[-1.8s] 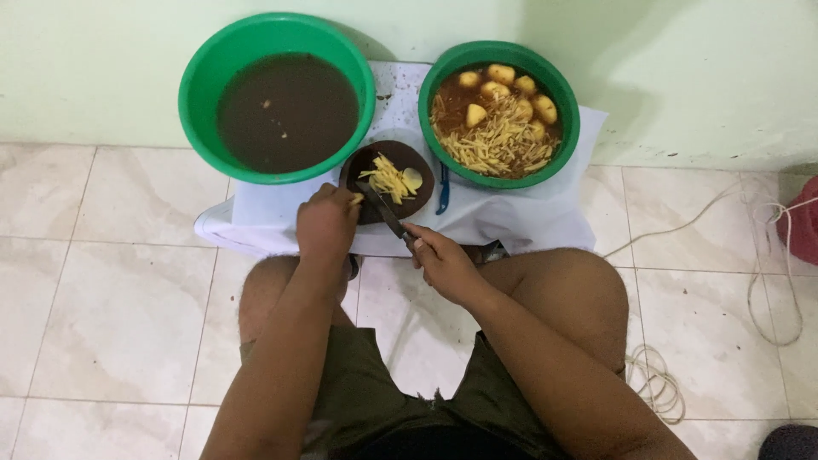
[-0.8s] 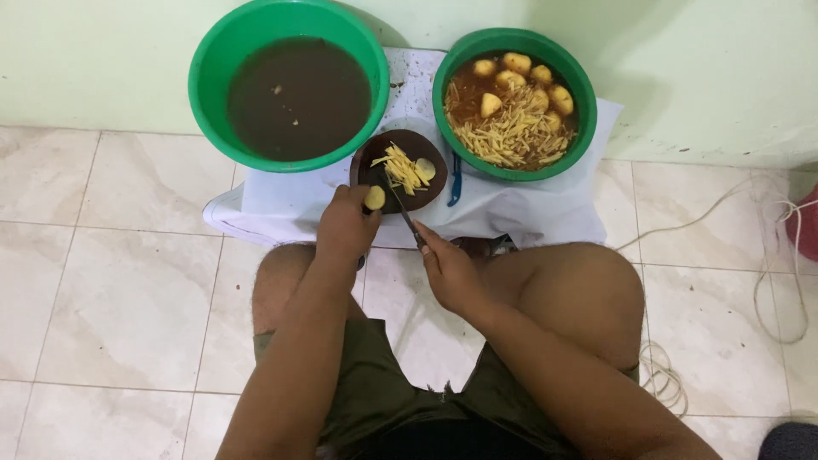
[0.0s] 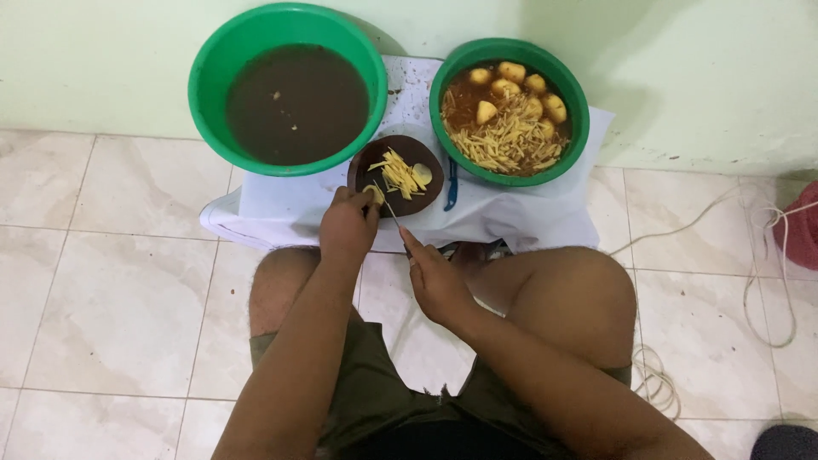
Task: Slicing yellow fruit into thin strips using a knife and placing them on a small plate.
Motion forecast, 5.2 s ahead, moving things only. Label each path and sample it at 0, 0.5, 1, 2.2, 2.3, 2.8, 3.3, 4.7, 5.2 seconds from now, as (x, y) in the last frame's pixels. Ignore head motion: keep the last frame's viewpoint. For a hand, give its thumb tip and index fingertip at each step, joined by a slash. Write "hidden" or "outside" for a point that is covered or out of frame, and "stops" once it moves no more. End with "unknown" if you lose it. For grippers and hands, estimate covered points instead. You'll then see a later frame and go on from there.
dark-handled kitchen knife: (392, 215) (386, 204) (388, 207) (384, 204) (383, 203) (383, 196) (383, 203) (381, 205) (380, 198)
right hand: (419, 263)/(403, 229) (408, 243)/(394, 210) (412, 248)/(396, 217) (409, 244)/(393, 213) (409, 245)/(394, 214) (404, 230)/(390, 199) (405, 239)/(391, 207) (405, 244)/(391, 214) (400, 232)/(388, 201)

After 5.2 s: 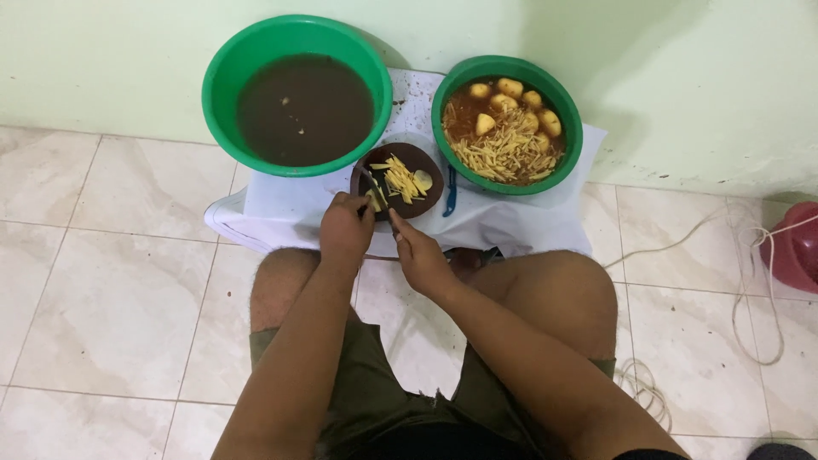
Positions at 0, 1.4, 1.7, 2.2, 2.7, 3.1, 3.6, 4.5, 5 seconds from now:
dark-handled kitchen knife: (383, 202) (384, 213) (382, 204) (391, 217) (388, 220) (385, 211) (383, 214) (384, 207) (385, 220)
right hand: (402, 235)/(391, 206) (402, 252)/(389, 220) (403, 237)/(391, 208) (413, 251)/(399, 225) (411, 256)/(397, 229) (407, 244)/(392, 216) (402, 249)/(389, 219) (407, 243)/(393, 215) (408, 254)/(394, 227)

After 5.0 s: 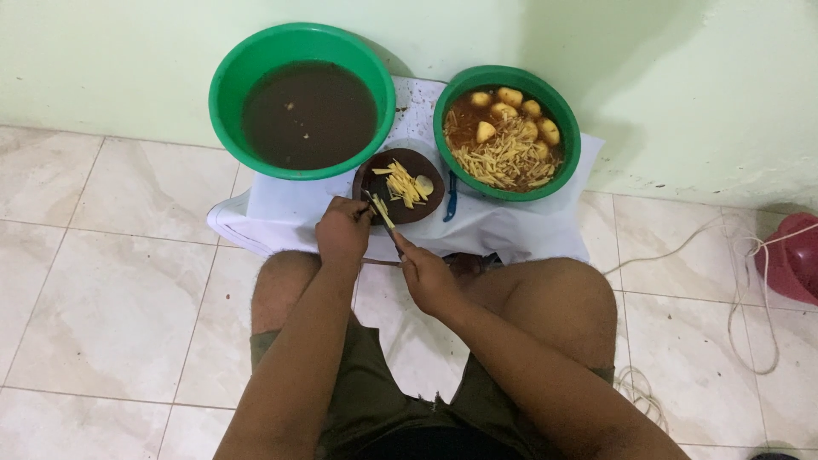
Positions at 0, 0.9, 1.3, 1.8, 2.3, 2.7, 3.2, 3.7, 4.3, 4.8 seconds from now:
dark-handled kitchen knife: (387, 224) (414, 217) (422, 222) (455, 230) (501, 202) (503, 202) (482, 207) (403, 234) (400, 234) (416, 226)
round yellow fruit slice: (424, 185) (424, 185) (424, 185) (424, 185) (419, 181) (415, 178) (410, 175) (343, 203) (337, 200) (370, 212)
left hand: (366, 215)/(365, 209) (397, 219)/(400, 204) (410, 229)/(401, 204) (416, 221)/(399, 197) (430, 192)/(422, 185) (431, 182)/(426, 184) (404, 178)/(405, 170) (345, 216)/(330, 198) (328, 209)/(321, 192) (366, 217)/(359, 204)
right hand: (409, 258)/(396, 231) (426, 234)/(427, 212) (432, 237)/(431, 219) (488, 248)/(480, 230) (513, 213)/(511, 198) (509, 206)/(507, 195) (490, 216)/(485, 206) (431, 254)/(422, 249) (429, 256)/(419, 250) (443, 252)/(430, 231)

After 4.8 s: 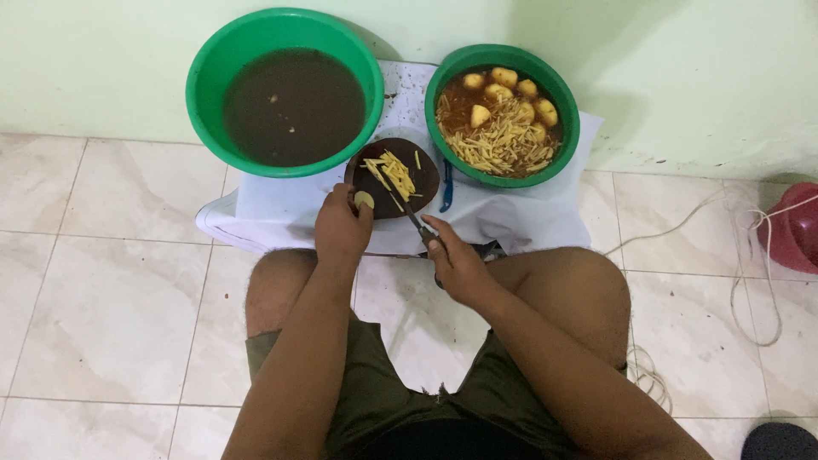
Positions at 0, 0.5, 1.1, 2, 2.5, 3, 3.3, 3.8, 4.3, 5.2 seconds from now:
dark-handled kitchen knife: (410, 213) (397, 225) (392, 213) (388, 209) (385, 209) (382, 208) (380, 207) (382, 211) stops
right hand: (439, 239)/(425, 218) (423, 260)/(406, 234) (416, 246)/(400, 220) (411, 241)/(396, 213) (408, 242)/(393, 215) (408, 242)/(393, 214) (405, 241)/(389, 212) (407, 247)/(393, 219) stops

